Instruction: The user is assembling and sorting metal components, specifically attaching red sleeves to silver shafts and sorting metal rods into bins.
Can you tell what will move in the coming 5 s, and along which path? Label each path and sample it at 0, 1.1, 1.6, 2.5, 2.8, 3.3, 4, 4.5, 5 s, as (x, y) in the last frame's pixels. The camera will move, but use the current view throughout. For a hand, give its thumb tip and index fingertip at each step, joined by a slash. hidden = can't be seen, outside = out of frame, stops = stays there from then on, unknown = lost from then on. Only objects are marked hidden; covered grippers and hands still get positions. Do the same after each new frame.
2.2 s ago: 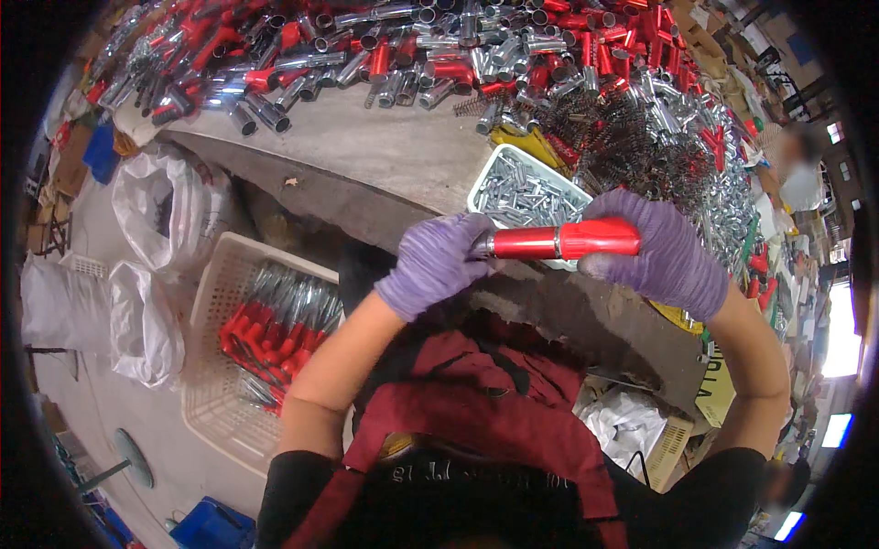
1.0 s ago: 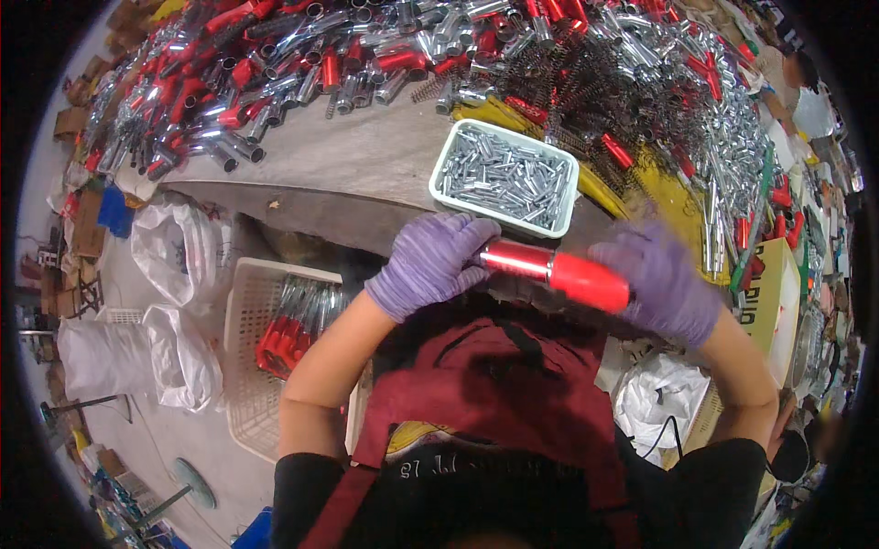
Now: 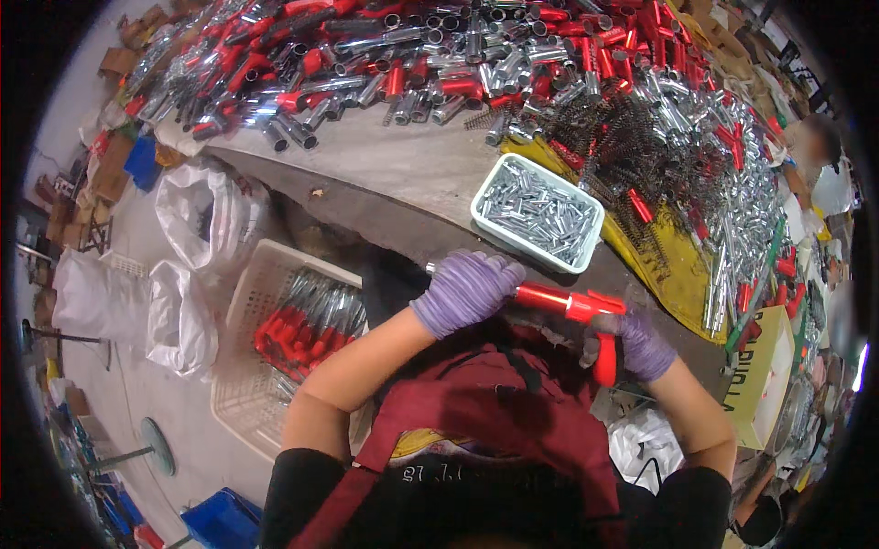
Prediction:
red-handled tool with silver barrel: (549, 298) (542, 275) (542, 299) (540, 297) (554, 297) (576, 295) (559, 319) stops
silver metal nozzle cap: hidden hidden hidden (748, 212) (711, 235) (623, 259) (603, 304) stops
left hand: (500, 297)/(503, 278) (482, 209)/(485, 192) (559, 327)/(554, 310) (553, 330)/(542, 314) (567, 322)/(557, 305) (576, 315)/(570, 319) (571, 344)/(566, 320) stops
right hand: (596, 328)/(586, 324) (612, 324)/(612, 290) (712, 205)/(720, 200) (746, 224)/(743, 218) (717, 246)/(706, 229) (619, 283)/(613, 252) (598, 328)/(622, 290) (610, 328)/(610, 288) (619, 320)/(617, 283)

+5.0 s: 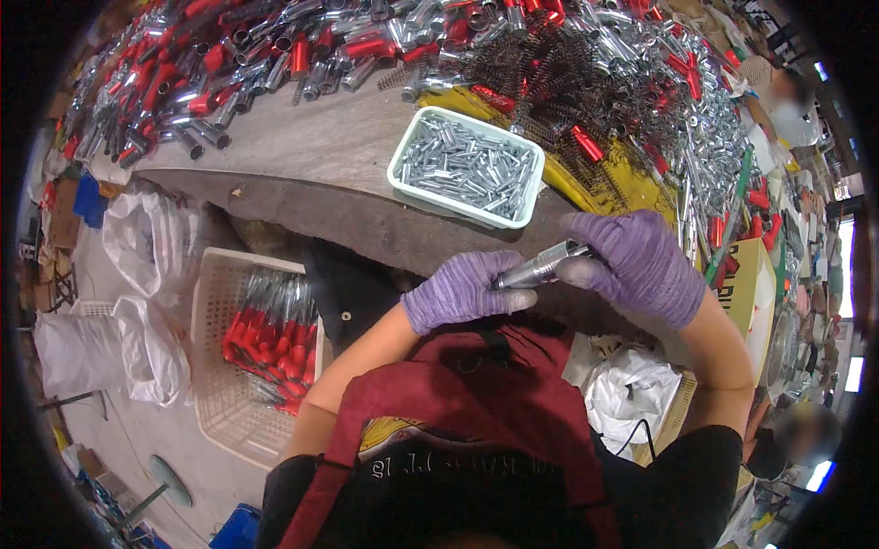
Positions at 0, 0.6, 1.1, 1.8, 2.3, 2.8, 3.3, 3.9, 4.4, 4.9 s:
red-handled tool with silver barrel: (514, 279) (515, 284) (512, 288) (510, 286) (512, 359) (450, 350) (500, 342) (482, 326) (477, 311) hidden
silver metal nozzle cap: (558, 257) (560, 274) (557, 274) (552, 275) (511, 362) (367, 304) (460, 320) (443, 311) hidden hidden
left hand: (533, 302)/(518, 280) (531, 308)/(521, 282) (530, 314)/(521, 279) (527, 312)/(520, 279) (519, 372)/(533, 336) (404, 294)/(411, 305) (496, 339)/(506, 347) (486, 335)/(489, 332) (461, 311)/(453, 305) (533, 351)/(535, 329)
right hand: (577, 279)/(570, 236) (581, 283)/(584, 248) (559, 297)/(573, 254) (551, 304)/(564, 259) (453, 405)/(454, 382) (493, 399)/(484, 350) (500, 365)/(506, 332) (487, 349)/(489, 317) (469, 325)/(473, 299) (474, 352)/(468, 342)

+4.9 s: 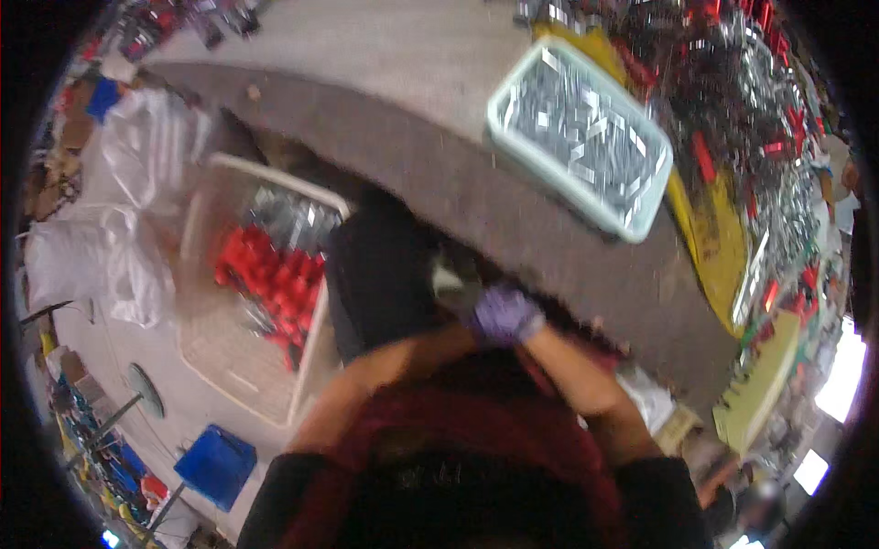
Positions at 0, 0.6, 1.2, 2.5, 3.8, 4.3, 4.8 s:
red-handled tool with silver barrel: hidden hidden (514, 357) (289, 317) hidden hidden hidden
left hand: (575, 363)/(581, 337) (496, 295)/(492, 283) (403, 250)/(411, 254) (283, 312)/(304, 301) (500, 106)/(480, 40) (499, 91)/(478, 44) (659, 313)/(683, 275)
right hand: (495, 330)/(491, 317) (481, 324)/(475, 301) (579, 365)/(552, 378) (415, 382)/(420, 353) (674, 342)/(682, 342) (674, 335)/(679, 339) (677, 323)/(678, 322)

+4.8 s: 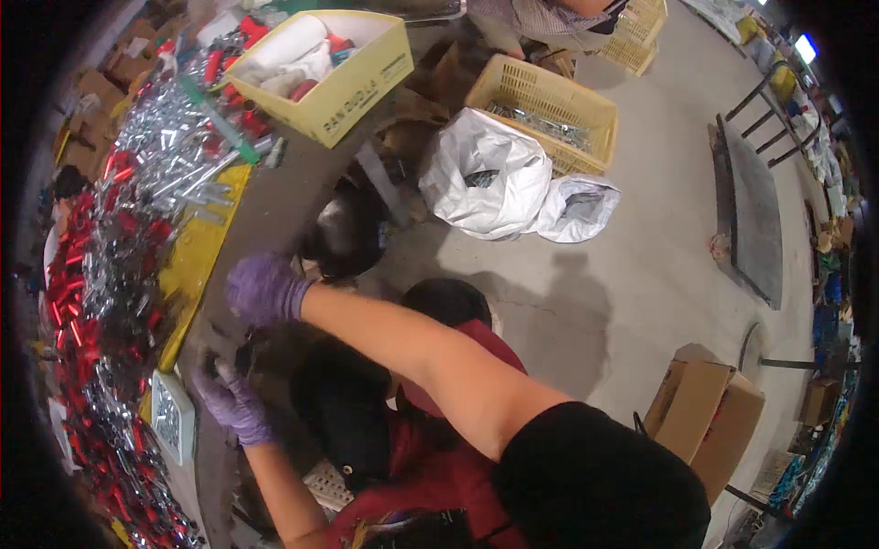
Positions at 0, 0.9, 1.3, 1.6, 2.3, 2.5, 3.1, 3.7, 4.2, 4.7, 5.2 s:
bunch of silver metal rods: hidden hidden hidden hidden hidden hidden (507, 151) (509, 151) (512, 154) (516, 147) (527, 111)
left hand: (222, 363)/(196, 350) (322, 394)/(311, 404) (409, 280)/(400, 269) (523, 180)/(510, 186) (536, 148)/(536, 169) (533, 156)/(543, 179) (512, 149)/(526, 177) (505, 152)/(517, 167) (509, 156)/(512, 163) (508, 145)/(512, 148) (537, 104)/(523, 122)
right hand: (240, 309)/(245, 299) (648, 245)/(650, 248) (722, 329)/(714, 318) (723, 210)/(717, 207) (533, 119)/(530, 117) (501, 126)/(505, 123) (504, 140)/(503, 139) (496, 139)/(494, 137) (511, 144)/(497, 146) (517, 143)/(508, 148) (536, 102)/(521, 105)

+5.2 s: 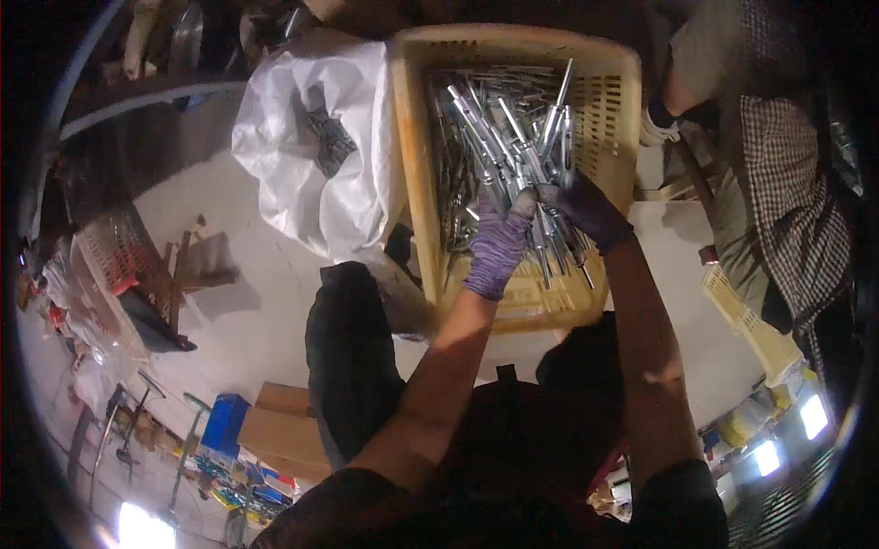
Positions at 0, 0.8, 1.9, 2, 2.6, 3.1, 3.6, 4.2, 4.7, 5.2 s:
bunch of silver metal rods: (523, 167) outside hidden hidden hidden hidden hidden hidden hidden hidden
left hand: (532, 194)/(498, 162) outside/(402, 512) unknown
right hand: (540, 189)/(539, 148) outside/(554, 485) unknown

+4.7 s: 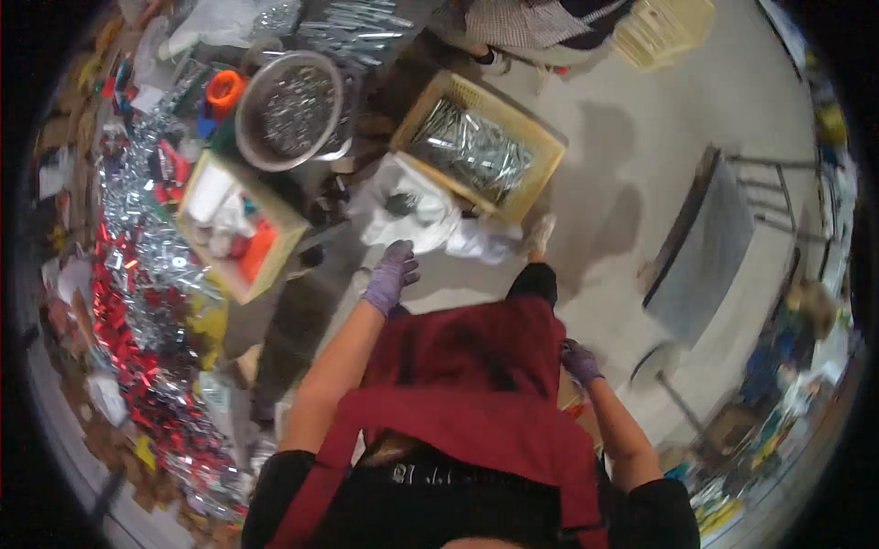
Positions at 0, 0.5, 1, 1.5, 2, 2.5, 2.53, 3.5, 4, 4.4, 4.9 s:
bunch of silver metal rods: hidden hidden hidden (491, 164) (479, 160) (473, 160) (473, 159) (466, 161) (377, 287) (290, 348) (184, 383)
left hand: (404, 245)/(405, 243) (459, 169)/(462, 179) (465, 162)/(453, 178) (468, 164)/(476, 176) (464, 158)/(481, 167) (458, 155)/(471, 160) (458, 154)/(472, 159) (460, 179)/(475, 176) (372, 293)/(388, 281) (298, 351)/(296, 341) (191, 388)/(182, 370)
right hand: (554, 355)/(563, 341) (507, 152)/(517, 153) (500, 153)/(512, 144) (497, 157)/(503, 153) (477, 155)/(485, 159) (469, 163)/(474, 163) (469, 163)/(474, 162) (472, 183)/(479, 170) (381, 317)/(388, 283) (306, 375)/(298, 341) (188, 401)/(182, 375)

